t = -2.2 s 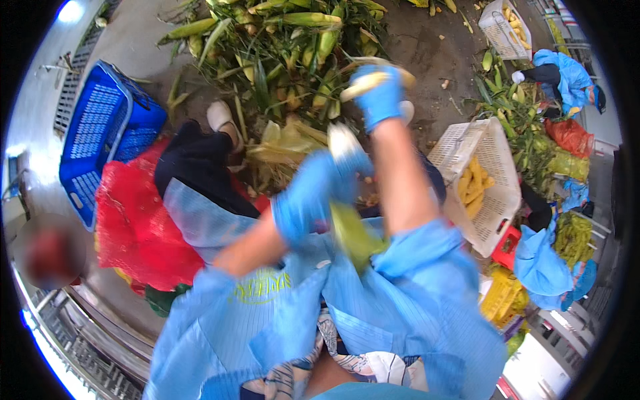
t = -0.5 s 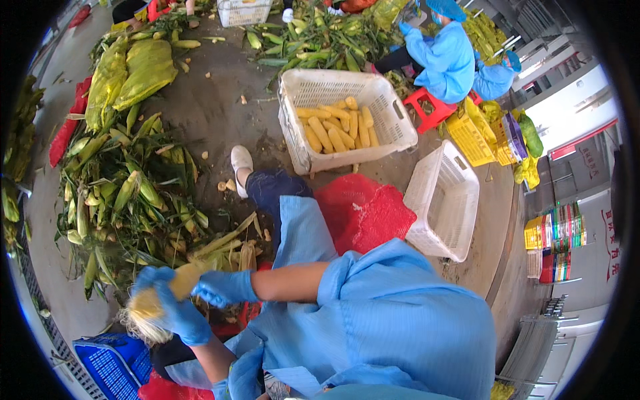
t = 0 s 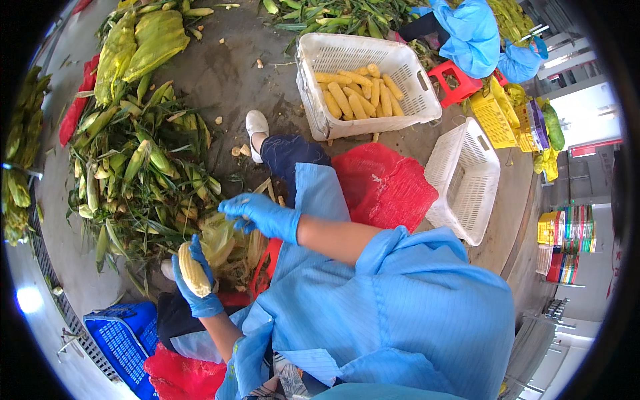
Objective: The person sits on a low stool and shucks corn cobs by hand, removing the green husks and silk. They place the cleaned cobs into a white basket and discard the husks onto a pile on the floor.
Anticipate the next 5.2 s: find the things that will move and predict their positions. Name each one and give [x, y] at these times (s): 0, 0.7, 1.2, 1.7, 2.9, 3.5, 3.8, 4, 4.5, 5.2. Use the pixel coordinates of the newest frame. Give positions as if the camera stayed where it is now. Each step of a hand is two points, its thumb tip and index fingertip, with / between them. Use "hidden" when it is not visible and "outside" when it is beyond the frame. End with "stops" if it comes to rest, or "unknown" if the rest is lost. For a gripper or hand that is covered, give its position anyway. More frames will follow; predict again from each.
ear of corn: [194, 270] [187, 274] [187, 268] [377, 206] [336, 193] [316, 181] [328, 183] [316, 183] [292, 179] [209, 227]
red mesh bag: [382, 187] [382, 187] [379, 202] [387, 189] [385, 192] [389, 171] [377, 175] [357, 183] [350, 185] [363, 182]
corn stalk stub: [232, 215] [443, 170] hidden hidden hidden hidden hidden hidden hidden hidden
left hand: [191, 254]/[187, 239] [174, 266]/[185, 247] [167, 259]/[185, 238] [388, 220]/[387, 202] [336, 177]/[338, 166] [310, 159]/[317, 148] [321, 162]/[326, 153] [311, 167]/[314, 158] [280, 163]/[292, 158] [180, 224]/[207, 201]
right hand: [223, 209]/[221, 211] [427, 168]/[424, 161] [375, 187]/[375, 182] [367, 182]/[362, 174] [434, 155]/[426, 151] [429, 133]/[437, 116] [361, 173]/[358, 156] [345, 181]/[344, 167] [339, 188]/[338, 175] [245, 242]/[221, 199]

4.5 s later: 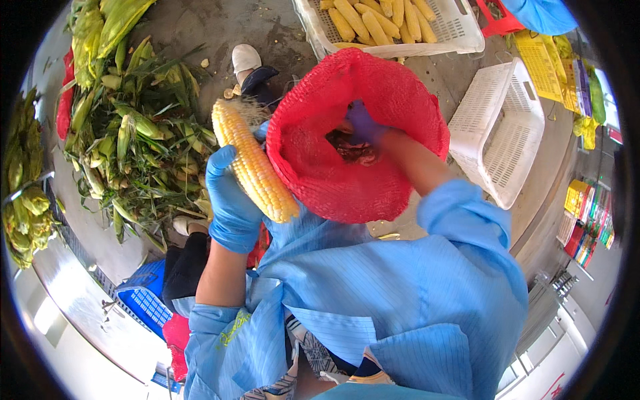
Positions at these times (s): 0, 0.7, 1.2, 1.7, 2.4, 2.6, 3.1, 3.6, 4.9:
ear of corn: [254, 162] [181, 223] [168, 238] [154, 226] [144, 184] [158, 204] [163, 204] [168, 200] hidden
red mesh bag: [355, 138] [354, 166] stops
left hand: [229, 150]/[255, 127] [152, 228]/[173, 194] [133, 242]/[124, 226] [147, 222]/[150, 208] [147, 217]/[137, 205] [128, 209]/[133, 203] [140, 219]/[147, 194] [200, 224]/[214, 212] [190, 212]/[194, 201]
right hand: [348, 130]/[348, 113] [215, 242]/[175, 204] [196, 255]/[183, 230] [168, 242]/[162, 215] [149, 179]/[150, 185] [167, 210]/[174, 201] [163, 195]/[173, 200] [123, 171]/[134, 181] [182, 57]/[167, 49]

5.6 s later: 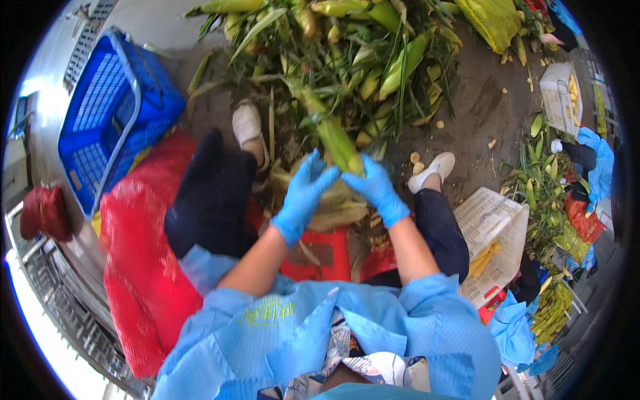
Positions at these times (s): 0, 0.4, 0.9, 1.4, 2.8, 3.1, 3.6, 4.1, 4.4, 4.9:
ear of corn: [332, 135] [370, 215] [381, 248] [381, 199] [323, 150] [359, 200] [391, 244] [327, 144] [243, 86] [337, 175]
bunch of corn husks: hidden hidden hidden hidden [439, 265] [438, 197] [434, 214] [412, 239] [416, 277] hidden
left hand: [336, 171]/[330, 158] [372, 227]/[357, 197] [377, 247]/[368, 216] [384, 177]/[380, 158] [268, 105]/[292, 103] [351, 144]/[366, 131] [395, 231]/[402, 190] [309, 87]/[325, 101] [211, 53]/[232, 54] [291, 86]/[340, 107]
right hand: [343, 174]/[349, 157] [382, 203]/[378, 190] [400, 211]/[392, 202] [398, 196]/[386, 189] [434, 245]/[422, 249] [413, 217]/[413, 191] [435, 189]/[416, 173] [423, 230]/[404, 202] [442, 258]/[433, 253] [361, 252]/[398, 182]

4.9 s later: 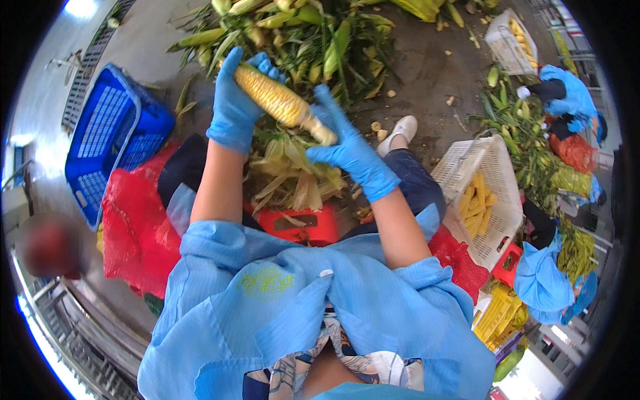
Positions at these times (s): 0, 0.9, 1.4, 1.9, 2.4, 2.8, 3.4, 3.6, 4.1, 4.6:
ear of corn: [272, 95] [291, 120] [271, 125] [332, 113] [320, 177] [342, 154] [359, 182] [352, 201] [318, 159] [395, 137]
left hand: [234, 51]/[263, 55] [259, 75]/[290, 73] [252, 81]/[262, 84] [326, 161]/[326, 160] [307, 196]/[316, 166] [336, 174]/[331, 167] [358, 189]/[357, 190] [343, 225]/[347, 207] [282, 128]/[304, 137] [338, 186]/[333, 186]
right hand: [310, 156]/[322, 96] [327, 141]/[325, 131] [348, 156]/[357, 125] [337, 171]/[319, 172] [349, 191]/[347, 181] [377, 164]/[381, 163] [461, 260]/[489, 241] [372, 203]/[366, 180] [345, 180]/[354, 150] [397, 153]/[379, 147]

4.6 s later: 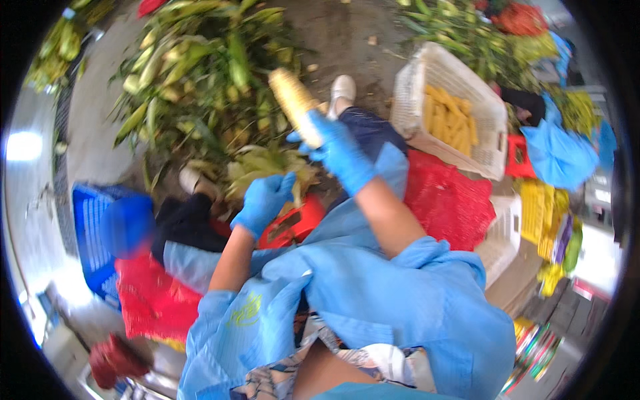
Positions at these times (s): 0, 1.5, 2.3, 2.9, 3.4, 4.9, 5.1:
ear of corn: [238, 62] [240, 58] [251, 143] [257, 140] [220, 129] [276, 103] [324, 64]
bunch of corn husks: hidden hidden hidden hidden hidden [239, 139] [254, 171]
left hand: [283, 178]/[281, 180] [226, 161]/[232, 158] [261, 170]/[232, 149] [264, 163]/[240, 148] [196, 118]/[205, 116] [203, 134]/[217, 128] [197, 172]/[214, 175]
right hand: [304, 118]/[291, 124] [234, 66]/[243, 63] [251, 119]/[251, 123] [267, 116]/[260, 119] [243, 121]/[235, 122] [281, 73]/[274, 81] [337, 36]/[335, 44]

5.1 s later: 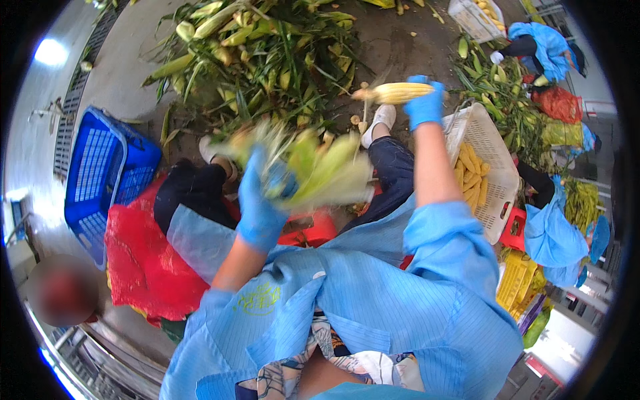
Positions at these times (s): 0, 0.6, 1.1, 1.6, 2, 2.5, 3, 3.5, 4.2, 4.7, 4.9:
ear of corn: [398, 93] [375, 115] [360, 151] [486, 168] hidden hidden hidden hidden hidden hidden hidden
ear of corn: hidden hidden hidden hidden hidden hidden [313, 115] [322, 114] [304, 129] [311, 135] [303, 129]
bunch of corn husks: [305, 168] [292, 161] [292, 161] [292, 161] [292, 161] [292, 161] [292, 161] [292, 161] hidden hidden hidden
corn stalk stub: hidden hidden [343, 202] [300, 178] [384, 194] hidden hidden hidden hidden hidden hidden
left hand: [254, 148]/[271, 159] [357, 160]/[356, 161] [349, 211]/[341, 197] [302, 161]/[316, 161] [389, 188]/[402, 174] [290, 150]/[306, 146] [254, 139]/[265, 136] [267, 139]/[273, 138] [325, 143]/[306, 121] [326, 157]/[304, 121] [317, 132]/[304, 120]
right hand: [420, 73]/[415, 80] [403, 81]/[376, 75] [369, 127]/[338, 131] [496, 170]/[486, 156] [377, 202]/[379, 194] [489, 251]/[506, 233] [305, 125]/[310, 128] [321, 110]/[318, 119] [311, 119]/[314, 110] [329, 123]/[318, 120] [321, 127]/[311, 126]

